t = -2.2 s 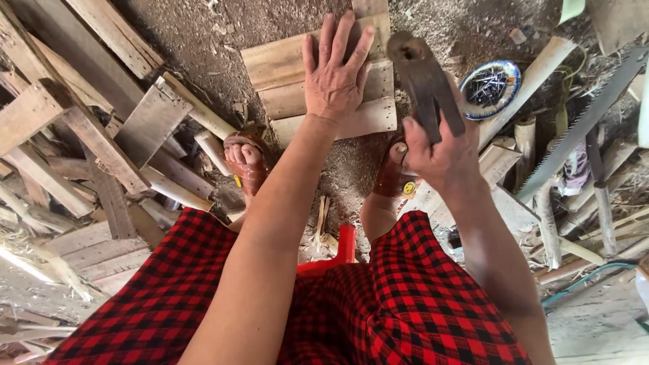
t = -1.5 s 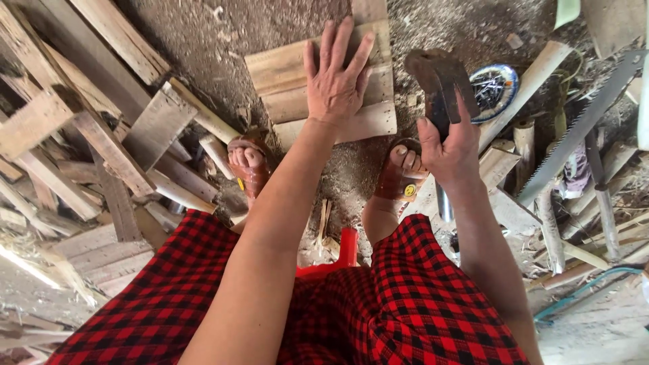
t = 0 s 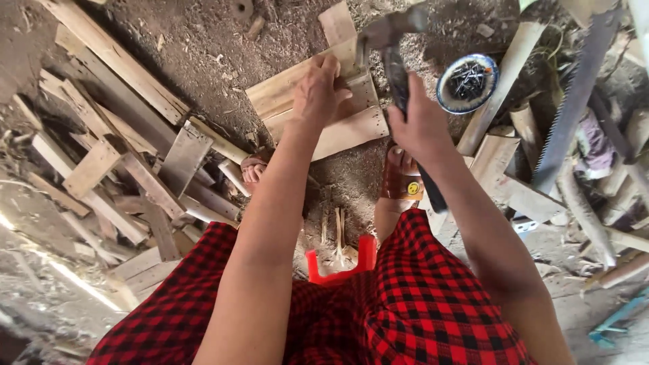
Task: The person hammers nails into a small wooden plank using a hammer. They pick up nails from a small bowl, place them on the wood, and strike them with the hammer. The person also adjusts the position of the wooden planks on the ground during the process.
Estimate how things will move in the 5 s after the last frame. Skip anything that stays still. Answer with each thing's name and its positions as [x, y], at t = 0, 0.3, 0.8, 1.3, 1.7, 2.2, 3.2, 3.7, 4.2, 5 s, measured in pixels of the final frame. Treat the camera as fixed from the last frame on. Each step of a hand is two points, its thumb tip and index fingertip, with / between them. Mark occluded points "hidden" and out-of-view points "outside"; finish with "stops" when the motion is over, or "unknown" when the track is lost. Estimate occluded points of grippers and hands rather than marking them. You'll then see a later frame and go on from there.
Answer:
claw hammer with black handle: [399, 81] [372, 69] [395, 108] [415, 139] [472, 162] [456, 175] [536, 172] [526, 172] [529, 171] [523, 171]
left hand: [347, 94]/[335, 76] [346, 91]/[339, 70] [323, 58]/[337, 62] [343, 87]/[335, 73] [366, 92]/[363, 78] [438, 130]/[437, 128] [477, 63]/[478, 61] [468, 87]/[465, 83] [471, 57]/[464, 84] [472, 48]/[474, 60]
right hand: [392, 109]/[404, 76] [372, 111]/[392, 72] [384, 119]/[387, 106] [406, 157]/[409, 130] [459, 188]/[460, 160] [446, 201]/[455, 175] [506, 193]/[527, 165] [499, 192]/[522, 167] [501, 190]/[518, 168] [497, 190]/[516, 167]

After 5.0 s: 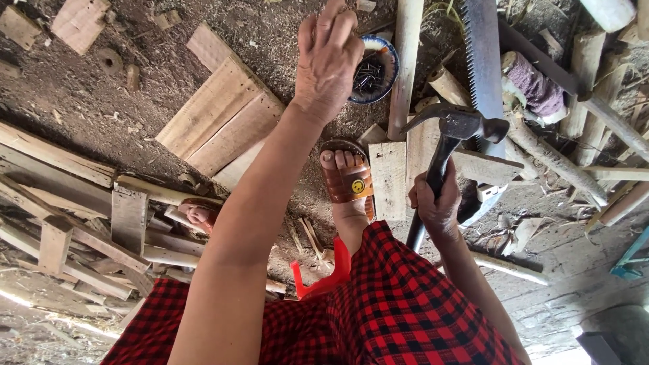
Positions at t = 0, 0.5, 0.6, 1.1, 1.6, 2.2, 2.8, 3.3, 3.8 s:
claw hammer with black handle: [444, 154] [445, 150] [446, 150] [442, 149] [441, 147] [425, 147] [382, 147] [353, 140] [328, 137]
small metal nail: hidden hidden hidden hidden [349, 57] [289, 82] [233, 106] [246, 94] [246, 95]
left hand: [348, 40]/[352, 53] [363, 61]/[356, 78] [362, 58]/[356, 72] [363, 60]/[355, 58] [347, 58]/[340, 58] [249, 107]/[244, 102] [231, 109]/[237, 109] [246, 93]/[240, 92] [248, 94]/[239, 92]
right hand: [423, 181]/[437, 152] [423, 180]/[437, 148] [423, 179]/[437, 147] [420, 180]/[435, 149] [418, 179]/[430, 149] [406, 179]/[418, 149] [369, 184]/[377, 150] [343, 179]/[351, 143] [323, 181]/[320, 166]

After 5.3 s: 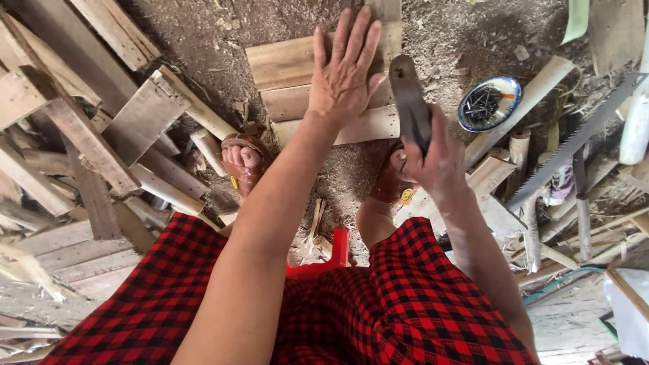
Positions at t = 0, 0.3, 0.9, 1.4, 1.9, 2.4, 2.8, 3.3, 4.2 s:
claw hammer with black handle: [410, 101] [413, 105] [436, 102] [432, 109] [407, 113] [404, 115] [418, 114] [424, 118] [462, 137]
right hand: [416, 129]/[428, 109] [420, 145]/[425, 115] [437, 134]/[451, 116] [428, 137]/[436, 119] [420, 142]/[426, 114] [419, 144]/[423, 115] [431, 138]/[436, 115] [439, 136]/[450, 123] [477, 153]/[454, 96]

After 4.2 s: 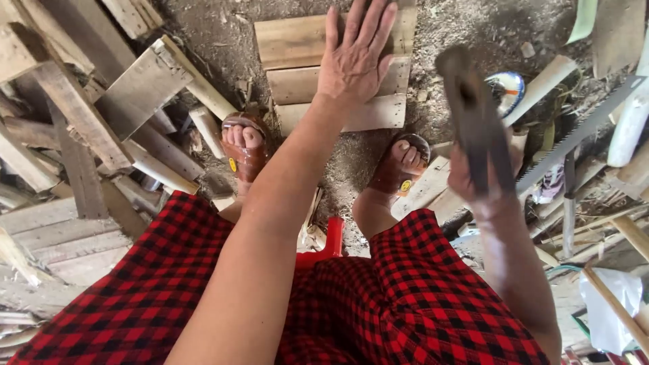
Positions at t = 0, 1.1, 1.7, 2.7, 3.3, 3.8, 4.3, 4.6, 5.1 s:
claw hammer with black handle: [477, 122] [420, 83] [389, 180] [382, 164] [390, 164] [394, 163] stops
left hand: [395, 55]/[393, 6] [391, 60]/[386, 9] [401, 58]/outside [495, 83]/[509, 88] [498, 81]/[492, 78] [514, 87]/[510, 84] [509, 78]/[504, 89] [488, 108]/[486, 92] [519, 91]/[518, 95]
right hand: [491, 137]/[471, 79] [431, 106]/[446, 98] [399, 191]/[406, 167] [374, 179]/[397, 156] [379, 184]/[407, 155] [384, 182]/[413, 156] stops

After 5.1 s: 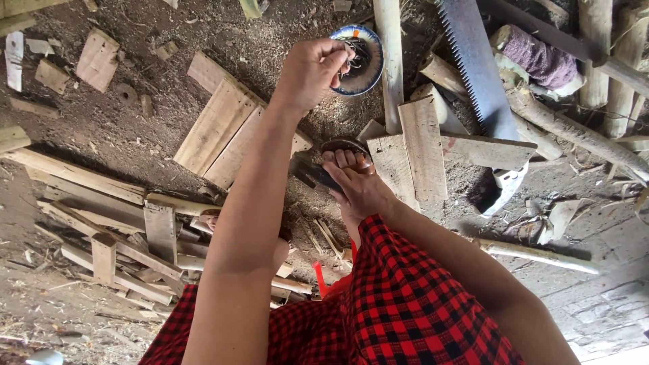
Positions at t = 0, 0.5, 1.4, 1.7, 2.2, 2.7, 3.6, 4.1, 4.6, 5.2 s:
claw hammer with black handle: [322, 176] [322, 175] [318, 173] [325, 169] [325, 168] [325, 168] [520, 177] [472, 177] [440, 169] [435, 164]
small metal nail: [348, 57] [345, 69] [323, 72] [219, 136] [225, 118] [226, 116] [386, 156] [412, 138] hidden hidden
left hand: [344, 58]/[352, 59] [343, 59]/[357, 52] [320, 76]/[325, 54] [206, 125]/[202, 116] [217, 112]/[220, 105] [220, 111]/[223, 108] [391, 159]/[389, 153] [413, 138]/[410, 138] [363, 44]/[355, 53] [344, 77]/[349, 80]
right hand: [334, 193]/[328, 163] [337, 195]/[328, 164] [333, 191]/[328, 163] [343, 194]/[338, 159] [336, 192]/[333, 158] [337, 191]/[332, 159] [486, 194]/[540, 164] [454, 197]/[485, 178] [427, 192]/[436, 187] [422, 191]/[446, 159]

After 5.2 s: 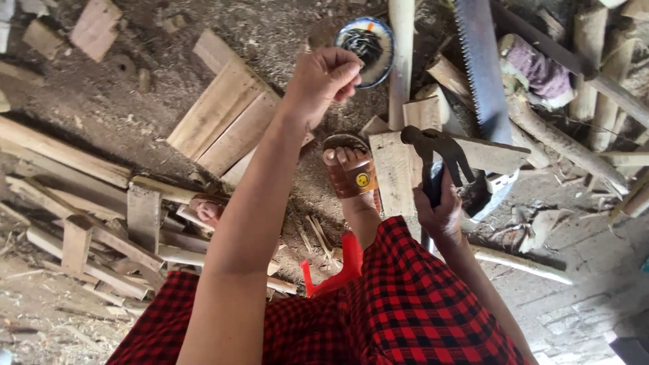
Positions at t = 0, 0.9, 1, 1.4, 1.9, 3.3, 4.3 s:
claw hammer with black handle: [434, 164] [364, 136] [366, 137] [341, 137] [241, 128] [271, 95] [228, 93]
small metal nail: [359, 65] [234, 116] [227, 116] [230, 95] [210, 99] [228, 73] [225, 71]
left hand: [357, 69]/[361, 72] [231, 114]/[238, 109] [223, 118]/[230, 112] [229, 97]/[237, 96] [204, 99]/[215, 101] [226, 73]/[226, 73] [227, 73]/[227, 78]
right hand: [419, 190]/[445, 160] [353, 167]/[369, 131] [354, 170]/[371, 135] [340, 164]/[341, 135] [269, 143]/[256, 116] [287, 119]/[279, 86] [260, 104]/[230, 88]

